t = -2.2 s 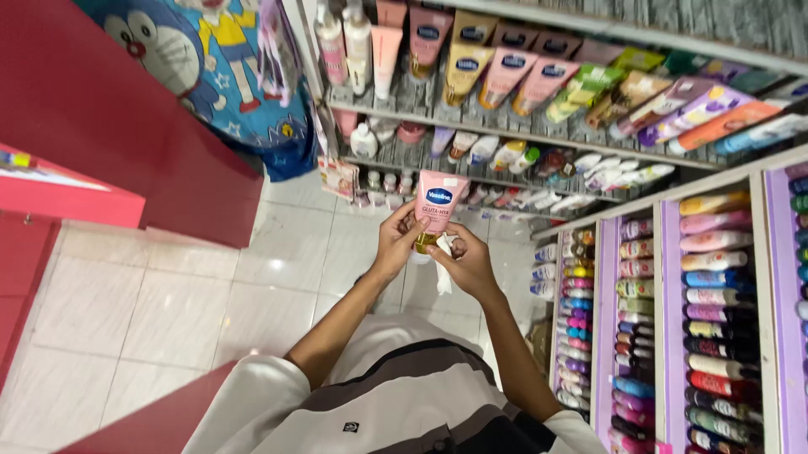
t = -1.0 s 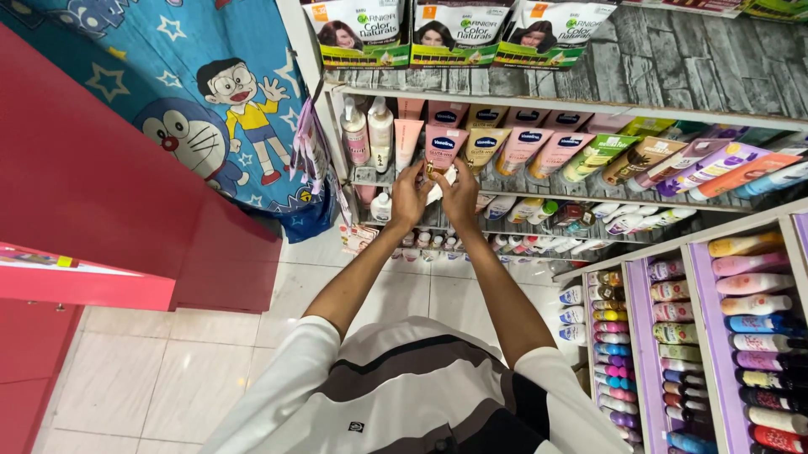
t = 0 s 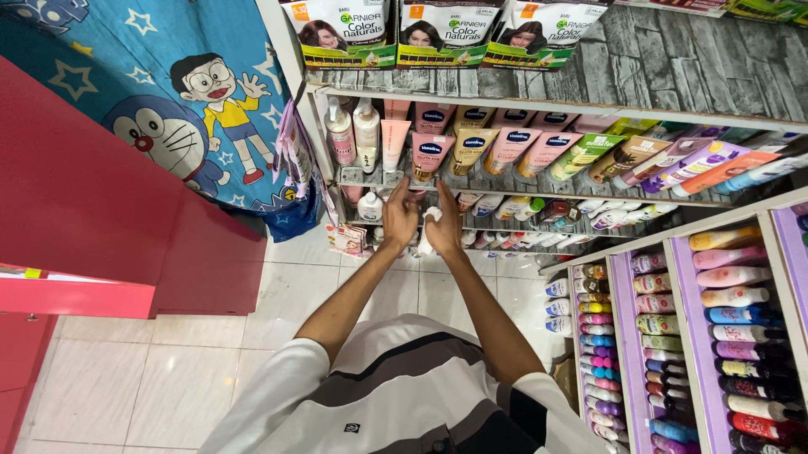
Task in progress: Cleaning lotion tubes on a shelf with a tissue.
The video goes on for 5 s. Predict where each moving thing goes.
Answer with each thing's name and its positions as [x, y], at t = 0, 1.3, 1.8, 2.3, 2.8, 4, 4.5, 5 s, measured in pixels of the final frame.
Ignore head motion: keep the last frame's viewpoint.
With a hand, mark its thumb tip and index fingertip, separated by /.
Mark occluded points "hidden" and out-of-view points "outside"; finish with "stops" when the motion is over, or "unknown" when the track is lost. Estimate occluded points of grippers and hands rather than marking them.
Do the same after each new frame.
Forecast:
yellow Vaseline lotion tube: [470, 149] [470, 149] [470, 149] [482, 145] [487, 170] [542, 399] [569, 446] outside
white tissue: [431, 224] [433, 229] [487, 184] [488, 146] [493, 173] [551, 390] [577, 442] outside
left hand: [409, 201]/[406, 178] [422, 207]/[411, 169] [455, 178]/[455, 155] [473, 143]/[479, 127] [483, 169]/[484, 158] [502, 332]/[502, 327] [522, 402]/[546, 399] [525, 427]/[545, 427]
right hand: [431, 216]/[441, 180] [425, 211]/[440, 173] [481, 184]/[492, 156] [493, 144]/[497, 121] [498, 168]/[502, 154] [541, 392]/[549, 369] [578, 446]/[576, 426] outside

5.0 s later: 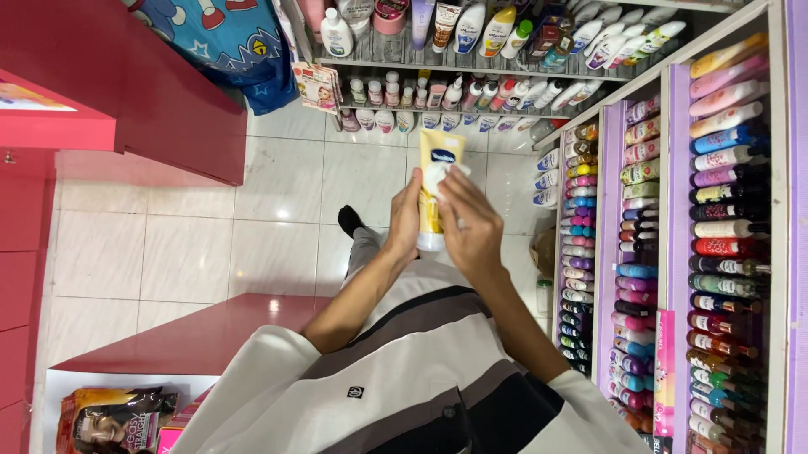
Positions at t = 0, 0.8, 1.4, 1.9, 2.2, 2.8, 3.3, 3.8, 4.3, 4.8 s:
yellow Vaseline lotion tube: [437, 187] [440, 179] [447, 176] [417, 160] [427, 165] [429, 162] [441, 171] [436, 174] [425, 168] [419, 173]
white tissue: [441, 178] [451, 132] [443, 166] [434, 178] [435, 181] [449, 150] [435, 167] [453, 143] [448, 173] [443, 154]
left hand: [417, 171]/[443, 179] [425, 171]/[447, 164] [407, 171]/[438, 163] [397, 159]/[422, 158] [392, 163]/[425, 164] [409, 160]/[435, 160] [391, 172]/[430, 158] [441, 173]/[446, 167] [416, 161]/[404, 141] [401, 163]/[398, 143]
right hand: [442, 199]/[440, 182] [420, 194]/[445, 141] [412, 237]/[435, 174] [411, 255]/[437, 188] [409, 263]/[425, 193] [431, 225]/[452, 161] [408, 243]/[427, 179] [439, 201]/[455, 152] [445, 244]/[449, 183] [437, 225]/[444, 169]

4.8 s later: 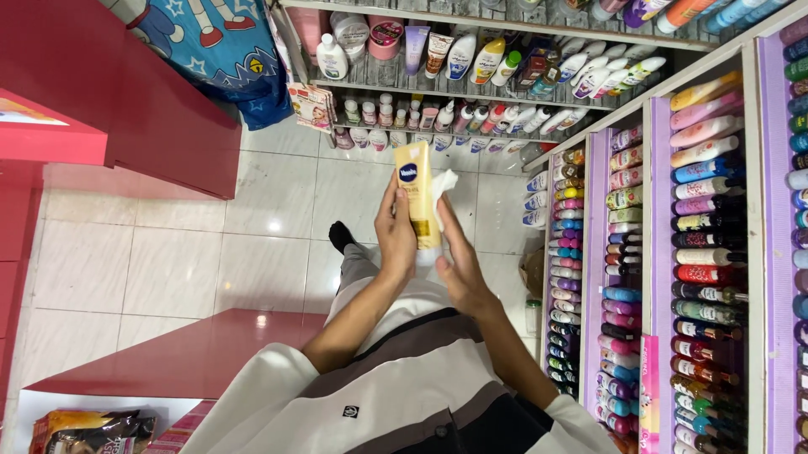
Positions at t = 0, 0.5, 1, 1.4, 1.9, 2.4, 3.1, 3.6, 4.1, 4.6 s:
yellow Vaseline lotion tube: [418, 199] [437, 213] [425, 210] [426, 207] [422, 205] [437, 208] [434, 210] [486, 229] [508, 184] [547, 179]
white tissue: [443, 185] [451, 202] [438, 198] [447, 198] [451, 196] [468, 208] [453, 212] [528, 179] [532, 219] [583, 191]
left hand: [400, 191]/[397, 170] [427, 196]/[426, 178] [410, 195]/[434, 197] [411, 197]/[429, 197] [408, 204]/[424, 199] [416, 194]/[412, 173] [415, 200]/[440, 183] [480, 216]/[495, 216] [498, 167]/[506, 156] [544, 158]/[549, 134]
right hand: [439, 256]/[444, 198] [443, 278]/[452, 211] [434, 271]/[436, 207] [443, 267]/[450, 210] [455, 278]/[452, 211] [465, 297]/[467, 225] [417, 291]/[455, 226] [489, 231]/[525, 187] [475, 273]/[520, 233] [524, 242]/[560, 211]

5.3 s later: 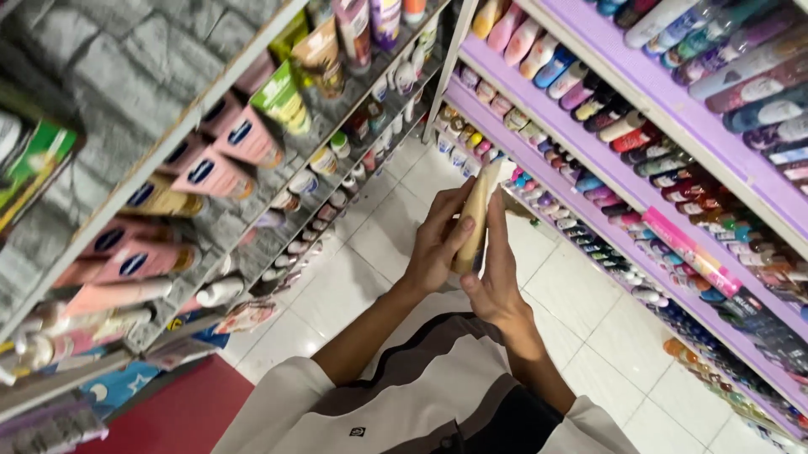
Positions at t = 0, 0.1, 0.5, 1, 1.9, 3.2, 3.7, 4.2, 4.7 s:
yellow Vaseline lotion tube: [472, 219] [481, 186] [515, 75] [517, 5] outside outside outside outside outside
white tissue: [499, 174] [510, 146] [531, 94] outside outside outside outside outside outside
left hand: [471, 217]/[471, 181] [479, 182]/[487, 157] [486, 75]/[508, 69] [493, 7]/outside outside outside outside outside outside
right hand: [469, 279]/[498, 194] [473, 251]/[506, 171] [485, 180]/[524, 105] [502, 48]/outside outside outside outside outside outside

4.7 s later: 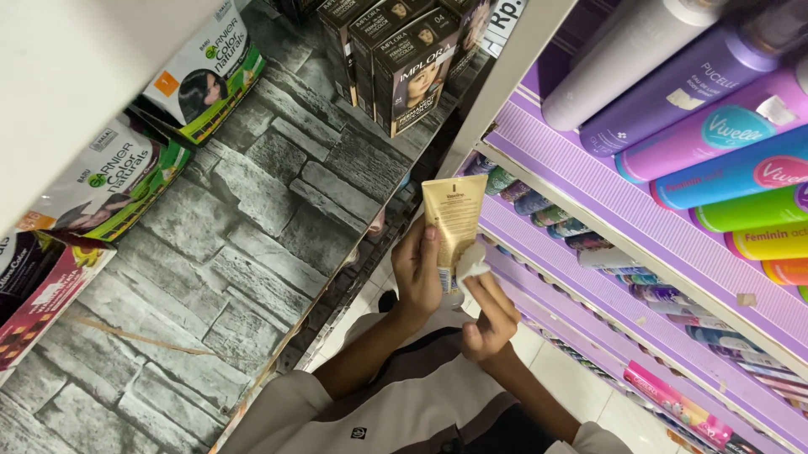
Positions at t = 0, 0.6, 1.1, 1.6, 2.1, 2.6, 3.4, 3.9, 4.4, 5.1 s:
yellow Vaseline lotion tube: [453, 231] [458, 231] [452, 229] [470, 242] [452, 256] [462, 240] [454, 237] [446, 240] [445, 245] [440, 239]
white tissue: [471, 262] [471, 208] [471, 276] [499, 243] [473, 254] [480, 212] [476, 225] [461, 284] [455, 220] [445, 256]
left hand: [430, 232]/[445, 208] [441, 236]/[452, 214] [428, 223]/[426, 196] [444, 232]/[442, 208] [441, 229]/[441, 203] [451, 240]/[466, 213] [441, 243]/[460, 228] [426, 238]/[448, 216] [425, 243]/[450, 226] [418, 236]/[444, 220]
right hand: [470, 322]/[474, 278] [449, 289]/[466, 219] [463, 319]/[471, 284] [476, 274]/[501, 226] [446, 309]/[469, 266] [451, 295]/[478, 227] [454, 286]/[471, 225] [447, 318]/[458, 276] [438, 291]/[455, 219] [422, 322]/[445, 258]

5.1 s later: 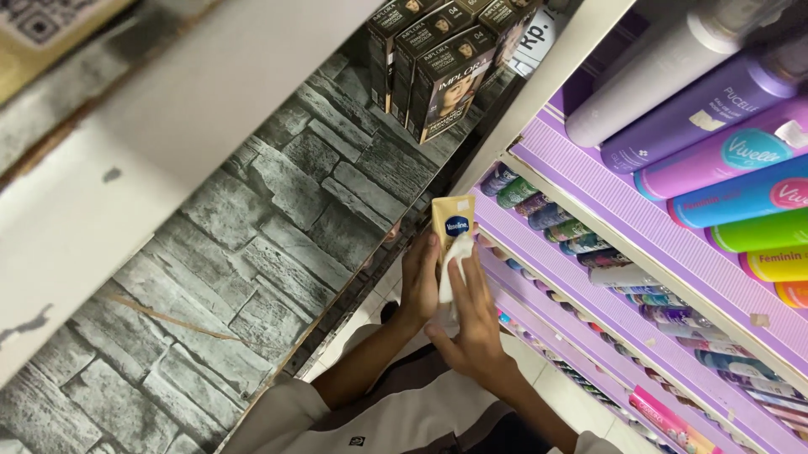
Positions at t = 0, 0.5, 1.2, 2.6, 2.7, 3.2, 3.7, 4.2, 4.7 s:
yellow Vaseline lotion tube: [452, 245] [451, 250] [454, 251] [464, 267] [464, 268] [464, 274] [476, 273] [473, 273] [474, 281]
white tissue: [456, 261] [460, 244] [474, 225] [471, 293] [470, 294] [482, 260] [484, 270] [478, 285] [483, 270]
left hand: [431, 239]/[457, 227] [436, 249]/[457, 234] [437, 246]/[464, 237] [437, 257]/[467, 250] [438, 256]/[465, 254] [442, 268]/[470, 257] [451, 269]/[473, 262] [448, 269]/[468, 258] [461, 277]/[464, 255]
right hand: [427, 325]/[456, 262] [429, 327]/[464, 252] [441, 304]/[474, 231] [441, 356]/[473, 293] [441, 360]/[471, 295] [456, 321]/[483, 256] [463, 328]/[484, 270] [466, 356]/[481, 285] [474, 349]/[485, 271]

